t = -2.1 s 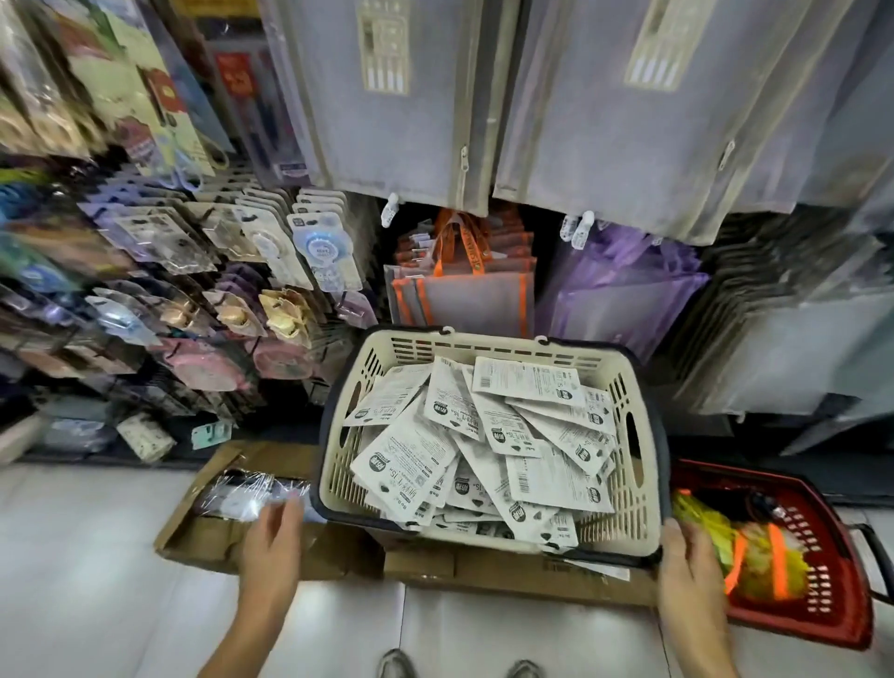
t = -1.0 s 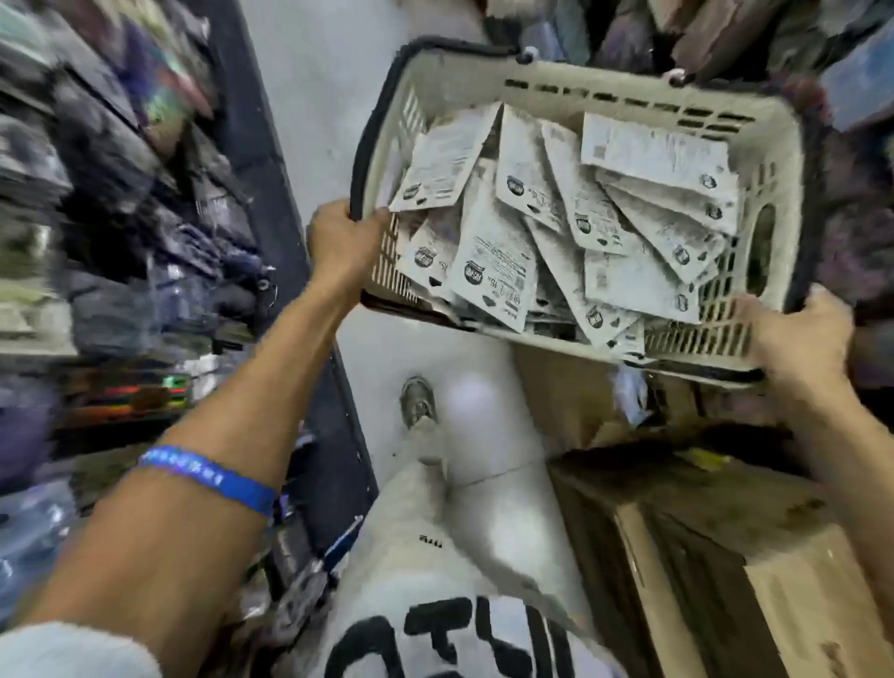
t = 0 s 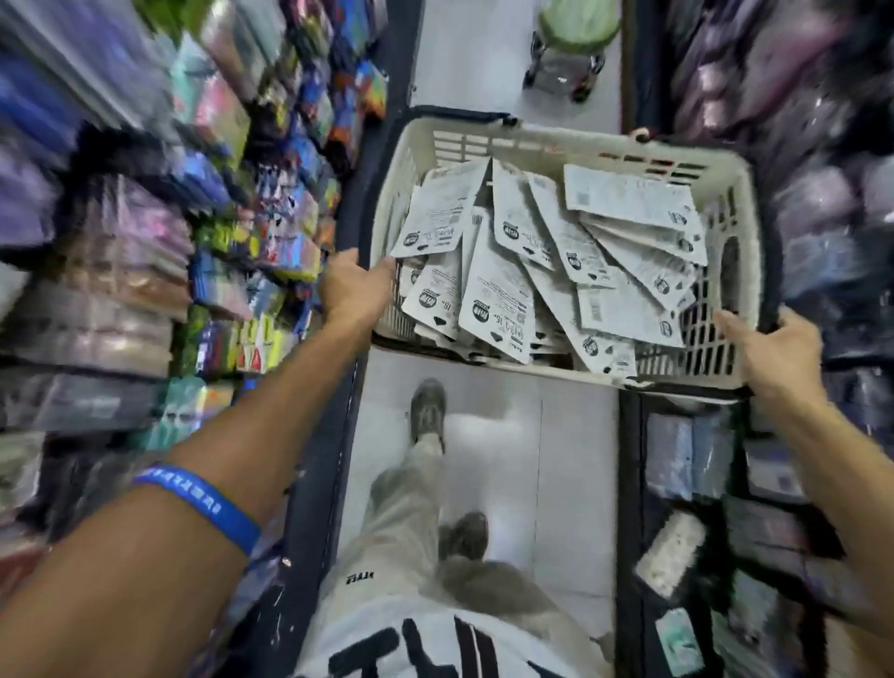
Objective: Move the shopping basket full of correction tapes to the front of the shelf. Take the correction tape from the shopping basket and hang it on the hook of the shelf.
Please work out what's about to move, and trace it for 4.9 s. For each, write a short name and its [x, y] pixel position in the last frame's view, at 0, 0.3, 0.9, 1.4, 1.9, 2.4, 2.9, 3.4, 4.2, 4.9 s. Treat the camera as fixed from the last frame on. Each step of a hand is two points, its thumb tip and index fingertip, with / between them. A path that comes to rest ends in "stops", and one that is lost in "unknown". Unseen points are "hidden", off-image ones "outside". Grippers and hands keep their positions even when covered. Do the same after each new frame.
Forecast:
cream shopping basket with black handles: [566, 254] [601, 48] outside outside outside outside outside outside stops
left hand: [388, 259]/[382, 263] [431, 50]/[429, 65] outside outside outside outside outside outside/[467, 14] outside outside
right hand: [719, 312]/[725, 312] [730, 93]/[735, 98] outside outside outside outside outside outside outside/[591, 11] outside

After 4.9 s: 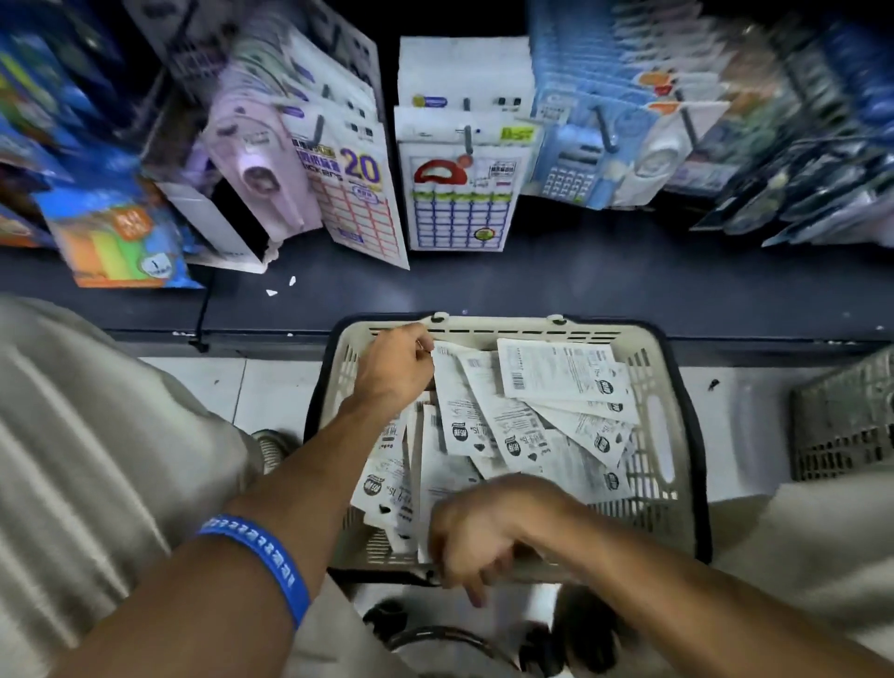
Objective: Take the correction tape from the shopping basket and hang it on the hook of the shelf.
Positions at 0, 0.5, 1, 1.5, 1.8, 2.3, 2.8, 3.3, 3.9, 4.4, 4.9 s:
white correction tape pack: hidden hidden hidden hidden hidden hidden hidden [460, 402] [178, 115] outside outside
white correction tape pack: hidden hidden hidden hidden [518, 433] [419, 381] [429, 398] [347, 306] outside outside hidden
white correction tape pack: hidden hidden [506, 330] [459, 286] [386, 287] [397, 271] [418, 313] [317, 269] outside outside hidden
white correction tape pack: hidden hidden [482, 326] [412, 285] [388, 318] [342, 270] [395, 324] [275, 255] outside hidden hidden
left hand: [421, 358]/[436, 352] [420, 410]/[446, 394] [497, 378]/[476, 287] [456, 359]/[434, 317] [413, 305]/[389, 281] [393, 350]/[384, 277] [439, 389]/[447, 336] [364, 315]/[328, 256] outside unknown
right hand: [443, 561]/[449, 569] [600, 423]/[588, 354] [538, 321]/[531, 319] [500, 312]/[526, 261] [468, 429]/[464, 332] [482, 373]/[480, 361] [438, 293]/[436, 241] [489, 433]/[462, 396] outside outside outside

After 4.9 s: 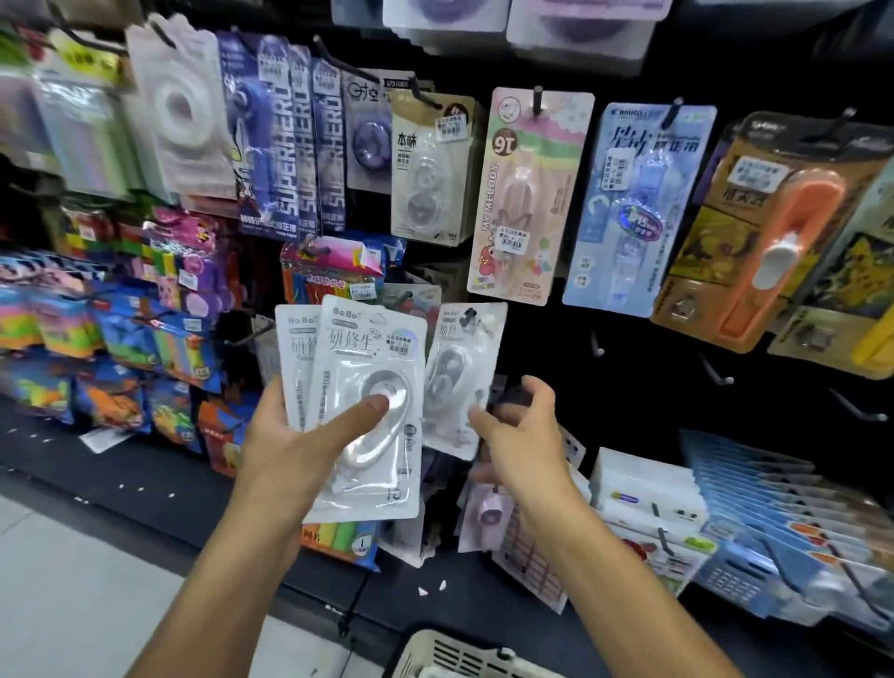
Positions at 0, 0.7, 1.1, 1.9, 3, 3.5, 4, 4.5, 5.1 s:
white correction tape pack: [366, 412] [471, 399] [484, 323] hidden hidden hidden hidden hidden hidden
white correction tape pack: [310, 377] [341, 399] [404, 408] [461, 360] hidden hidden hidden hidden hidden
white correction tape pack: [291, 370] [274, 372] [343, 375] [365, 401] [462, 360] stops
left hand: [382, 409]/[341, 364] [345, 380]/[327, 353] [399, 391]/[382, 362] [362, 365]/[366, 358] [421, 413]/[421, 402] outside outside outside outside
right hand: [475, 398]/[515, 365] [483, 390]/[500, 381] [425, 417]/[449, 376] [468, 387]/[510, 358] [499, 512]/[483, 502] outside outside outside outside

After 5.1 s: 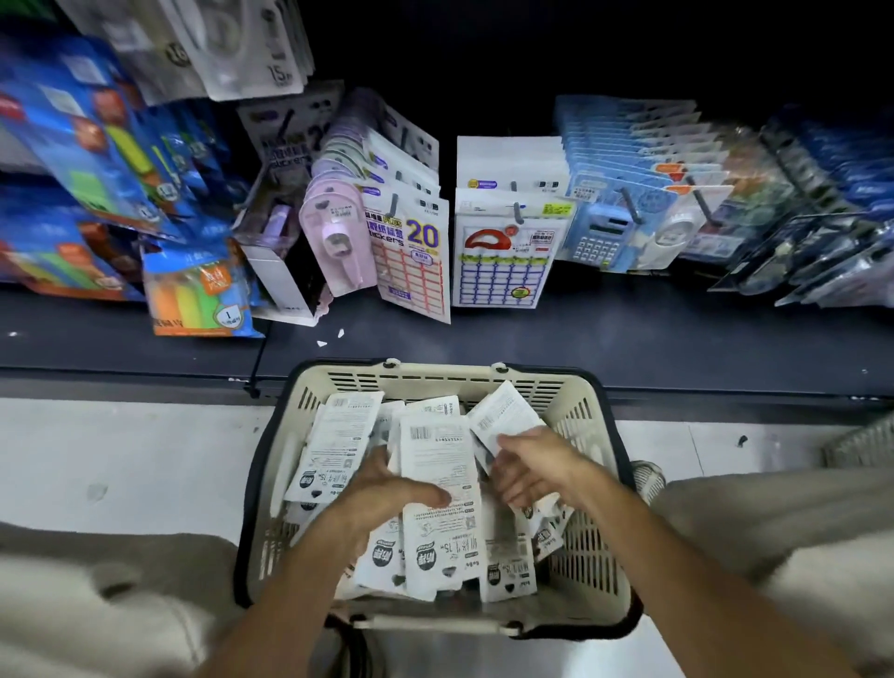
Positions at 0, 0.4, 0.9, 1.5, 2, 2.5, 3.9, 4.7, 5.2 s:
white correction tape pack: [443, 499] [435, 391] [409, 305] [67, 67] outside outside outside outside hidden
white correction tape pack: [430, 425] [418, 372] [392, 254] [82, 88] outside outside outside outside hidden
white correction tape pack: [398, 459] [373, 401] [313, 262] outside outside outside outside outside outside
left hand: [451, 507]/[421, 450] [371, 404]/[446, 358] [285, 217]/[356, 225] [34, 143]/[80, 112] outside outside outside [6, 46]/outside outside
right hand: [492, 436]/[488, 470] [462, 335]/[403, 375] [445, 330]/[424, 266] [194, 101]/[211, 101] outside outside outside outside outside

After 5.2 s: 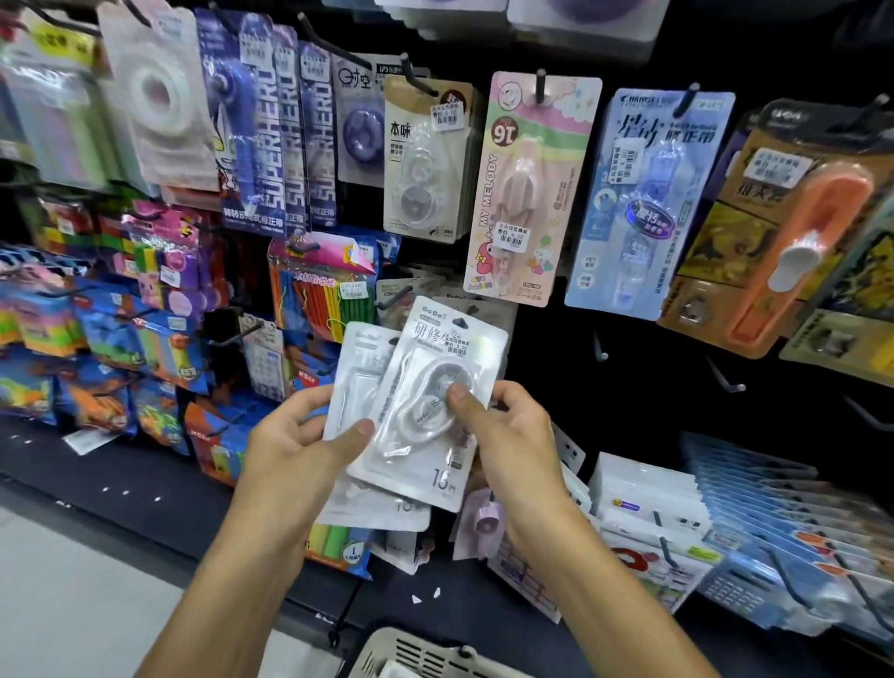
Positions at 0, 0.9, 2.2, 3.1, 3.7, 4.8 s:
white correction tape pack: [429, 403] [461, 299] hidden hidden hidden hidden
white correction tape pack: [366, 426] [449, 402] [473, 369] stops
left hand: [363, 422]/[358, 394] [389, 388]/[382, 331] outside [388, 659]/[403, 661] outside/[511, 671] outside
right hand: [453, 383]/[459, 389] [445, 410]/[466, 349] outside outside [499, 634]/[509, 594] outside

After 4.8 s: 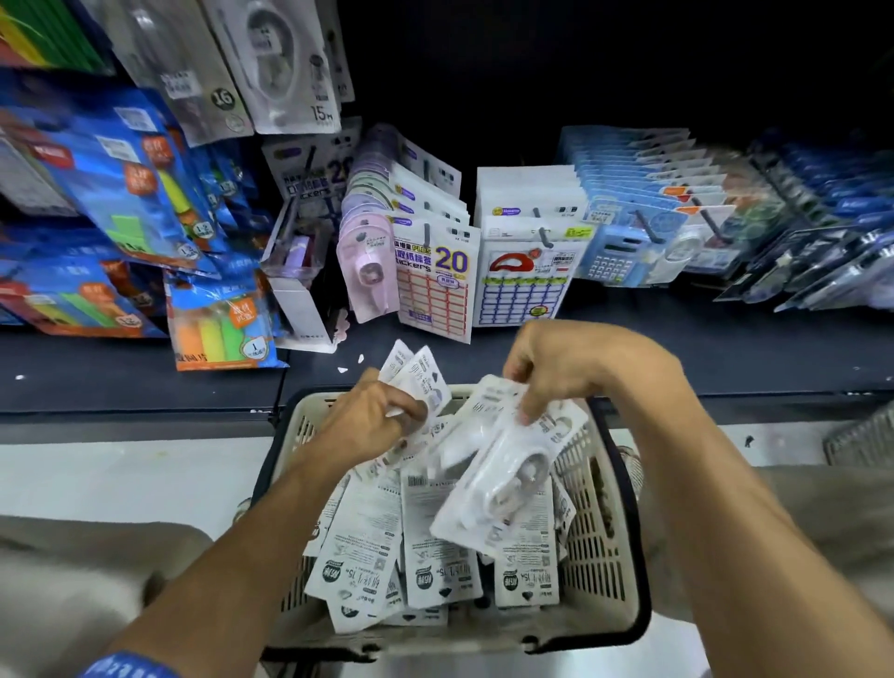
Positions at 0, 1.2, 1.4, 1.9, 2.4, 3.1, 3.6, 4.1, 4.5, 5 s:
white correction tape pack: hidden [431, 553] [431, 553] [431, 553] [395, 570] outside [101, 15] [203, 13] outside outside
white correction tape pack: [510, 472] [426, 398] [435, 458] [400, 447] [360, 436] outside outside outside outside [189, 56]
bunch of white correction tape packs: [412, 398] [421, 314] [431, 423] [400, 373] [354, 353] outside outside outside outside outside
left hand: [413, 417]/[432, 419] [436, 437]/[402, 357] [438, 525]/[411, 434] [417, 466]/[389, 418] [381, 446]/[348, 393] outside outside outside outside outside
right hand: [514, 427]/[511, 410] [422, 416]/[440, 351] [443, 522]/[438, 448] [488, 509]/[435, 463] [433, 518]/[430, 518] [312, 59]/[326, 124] [274, 54]/[285, 119] [287, 87]/[266, 71] outside [184, 20]/[206, 23]

